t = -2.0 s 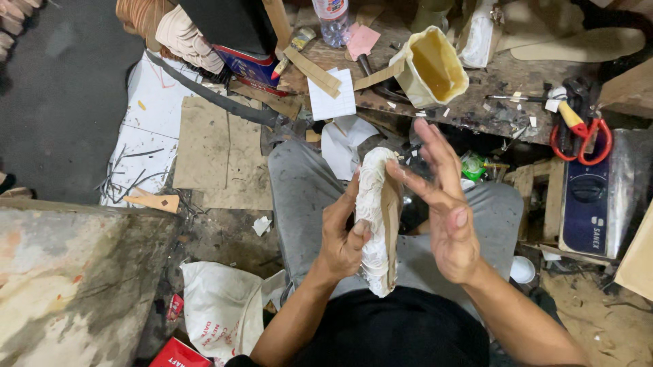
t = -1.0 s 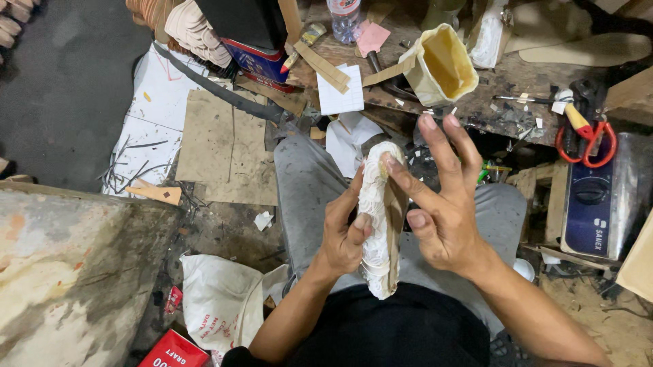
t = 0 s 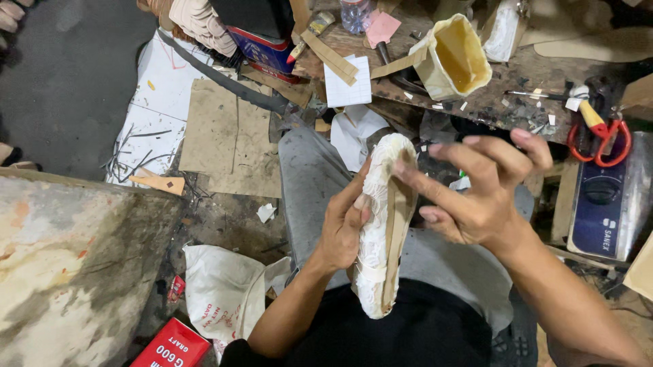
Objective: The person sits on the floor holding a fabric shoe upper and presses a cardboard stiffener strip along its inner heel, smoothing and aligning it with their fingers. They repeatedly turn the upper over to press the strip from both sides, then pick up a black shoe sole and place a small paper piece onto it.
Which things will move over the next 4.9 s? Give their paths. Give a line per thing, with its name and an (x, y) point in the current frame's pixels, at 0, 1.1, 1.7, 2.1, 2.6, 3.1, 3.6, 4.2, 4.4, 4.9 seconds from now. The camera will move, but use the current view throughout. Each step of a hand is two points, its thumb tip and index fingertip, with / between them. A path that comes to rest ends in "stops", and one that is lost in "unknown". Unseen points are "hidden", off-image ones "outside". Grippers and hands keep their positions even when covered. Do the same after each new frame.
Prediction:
white lace shoe on a last: (385, 225) (384, 229) (383, 229) (383, 231) (357, 231) (357, 222) (382, 216) (378, 221) (378, 224) (378, 227)
left hand: (361, 201)/(371, 159) (357, 200)/(375, 158) (364, 203)/(376, 158) (368, 207)/(379, 161) (318, 205)/(357, 176) (321, 200)/(347, 178) (368, 207)/(368, 165) (361, 203)/(369, 168) (361, 203)/(369, 171) (356, 203)/(368, 173)
right hand: (416, 219)/(394, 166) (412, 236)/(389, 207) (413, 209)/(394, 183) (412, 207)/(394, 177) (467, 49)/(463, 61) (458, 74)/(476, 102) (458, 214)/(397, 161) (439, 212)/(402, 168) (426, 224)/(396, 181) (412, 238)/(392, 197)

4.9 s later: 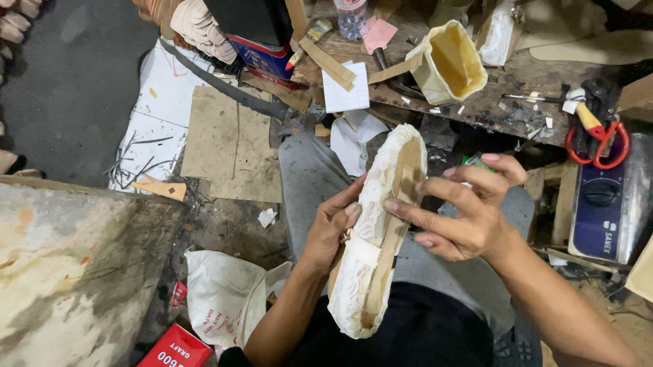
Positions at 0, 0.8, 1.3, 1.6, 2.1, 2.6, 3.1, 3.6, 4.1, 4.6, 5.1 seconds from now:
white lace shoe on a last: (377, 231) (375, 231) (374, 233) (374, 231) (375, 231) (375, 229) (374, 226) (375, 227) (371, 222) (354, 212) (372, 199)
left hand: (354, 207)/(367, 178) (356, 208)/(367, 178) (353, 210)/(367, 179) (355, 208)/(368, 179) (355, 205)/(368, 179) (351, 209)/(366, 179) (350, 203)/(364, 177) (349, 208)/(364, 178) (332, 200)/(370, 191) (315, 198)/(362, 185) (334, 188)/(366, 181)
right hand: (409, 242)/(389, 202) (407, 253)/(384, 223) (410, 214)/(389, 189) (406, 228)/(385, 199) (398, 245)/(385, 217) (397, 252)/(384, 219) (391, 262)/(376, 234) (390, 266)/(374, 242) (488, 83)/(467, 80) (452, 58)/(467, 72) (422, 243)/(374, 220)

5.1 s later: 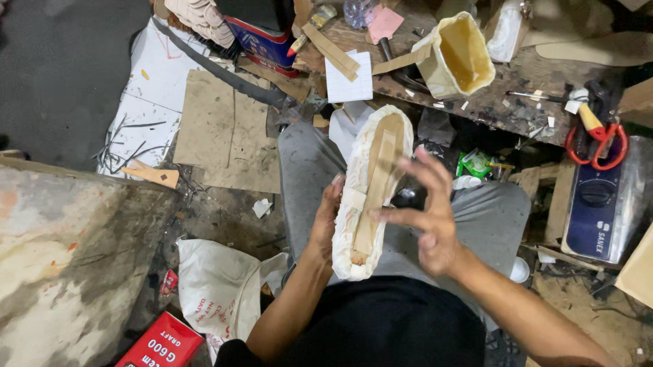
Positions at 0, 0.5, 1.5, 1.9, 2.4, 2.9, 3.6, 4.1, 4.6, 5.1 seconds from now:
white lace shoe on a last: (371, 193) (368, 204) (362, 201) (363, 203) (358, 167) (413, 147) (446, 240) (434, 232) (418, 235) (397, 225)
left hand: (334, 180)/(366, 174) (327, 197)/(364, 178) (327, 192)/(356, 174) (332, 198)/(358, 173) (325, 168)/(347, 146) (377, 167)/(378, 107) (407, 204)/(427, 158) (402, 199)/(419, 160) (387, 211)/(408, 173) (366, 199)/(393, 178)
right hand: (425, 238)/(375, 214) (419, 191)/(386, 175) (391, 179)/(392, 155) (418, 152)/(392, 127) (523, 164)/(505, 113) (419, 244)/(510, 188) (474, 289)/(456, 247) (450, 305)/(432, 270) (445, 262)/(424, 232) (476, 189)/(460, 167)

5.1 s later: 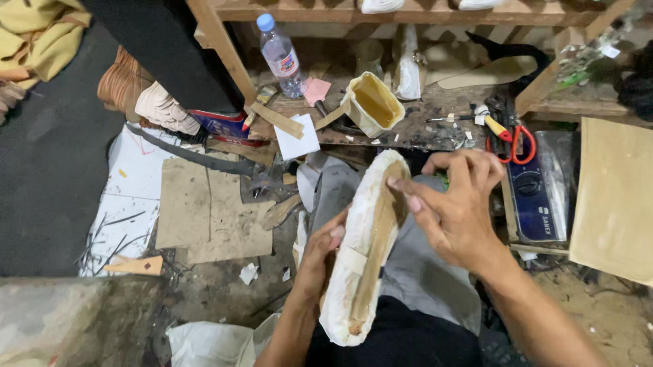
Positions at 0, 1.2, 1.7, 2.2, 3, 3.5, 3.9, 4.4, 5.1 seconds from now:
white lace shoe on a last: (364, 248) (477, 103) (436, 61) stops
white lace shoe on a last: (300, 239) (300, 239) (300, 239) (300, 239) (314, 241) (282, 234) (328, 235) (324, 197) (304, 215)
left hand: (335, 233)/(358, 210) (326, 250)/(309, 229) (343, 255)/(325, 233) (341, 245)/(330, 226) (323, 238)/(307, 235) (268, 230)/(279, 225) (275, 220)/(336, 203) (300, 232)/(275, 191) (311, 249)/(281, 217)
right hand: (418, 198)/(402, 184) (481, 133)/(499, 116) (426, 85)/(493, 55) (430, 97)/(498, 56) (469, 200)/(506, 174) (451, 189)/(481, 162) (401, 204)/(375, 176) (404, 194)/(405, 118) (418, 124)/(391, 111)

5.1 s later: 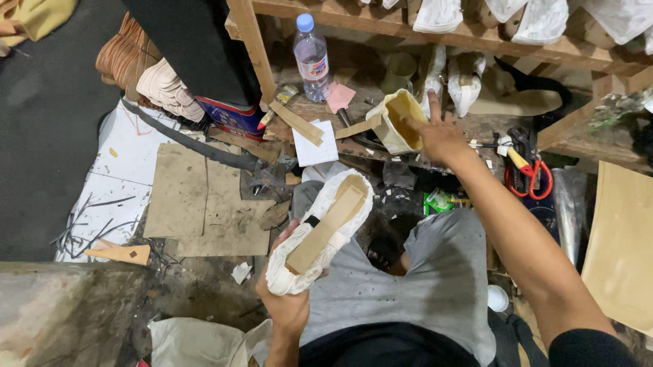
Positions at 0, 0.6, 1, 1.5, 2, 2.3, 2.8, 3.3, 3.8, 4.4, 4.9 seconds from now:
white lace shoe on a last: (321, 232) (349, 229) (389, 209) (397, 217) (397, 222) (398, 222) (395, 226) (395, 229) (396, 235) (400, 245) (400, 261)
left hand: (321, 265)/(292, 228) (340, 256)/(325, 225) (380, 248)/(365, 221) (382, 253)/(371, 233) (384, 255)/(373, 235) (383, 256)/(375, 232) (383, 260)/(375, 232) (383, 260)/(377, 228) (384, 261)/(380, 228) (389, 267)/(384, 226) (390, 276)/(386, 233)
right hand: (432, 141)/(406, 125) (440, 147)/(421, 145) (454, 261)/(413, 210) (444, 283)/(402, 229) (439, 276)/(402, 237) (443, 280)/(402, 238) (446, 288)/(400, 251) (444, 283)/(401, 248) (432, 293)/(402, 260) (447, 292)/(397, 261) (431, 303)/(397, 271)

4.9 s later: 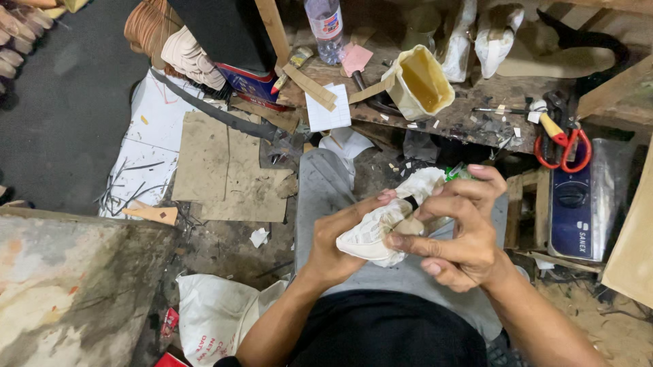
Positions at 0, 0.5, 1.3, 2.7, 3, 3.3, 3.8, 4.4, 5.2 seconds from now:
white lace shoe on a last: (388, 219) (349, 205) (370, 215) (367, 222) (368, 226) (372, 231) (374, 235) (374, 246) (371, 240)
left hand: (390, 241)/(388, 197) (304, 213)/(315, 177) (337, 203)/(349, 174) (338, 213)/(353, 176) (337, 209)/(355, 177) (342, 204)/(360, 179) (346, 203)/(362, 182) (347, 195)/(373, 194) (349, 204)/(364, 191)
right hand: (423, 265)/(393, 233) (445, 85)/(432, 87) (457, 191)/(423, 161) (392, 246)/(376, 190) (401, 234)/(382, 185) (405, 216)/(386, 168) (387, 224)/(378, 182) (399, 226)/(386, 181) (402, 221)/(385, 189)

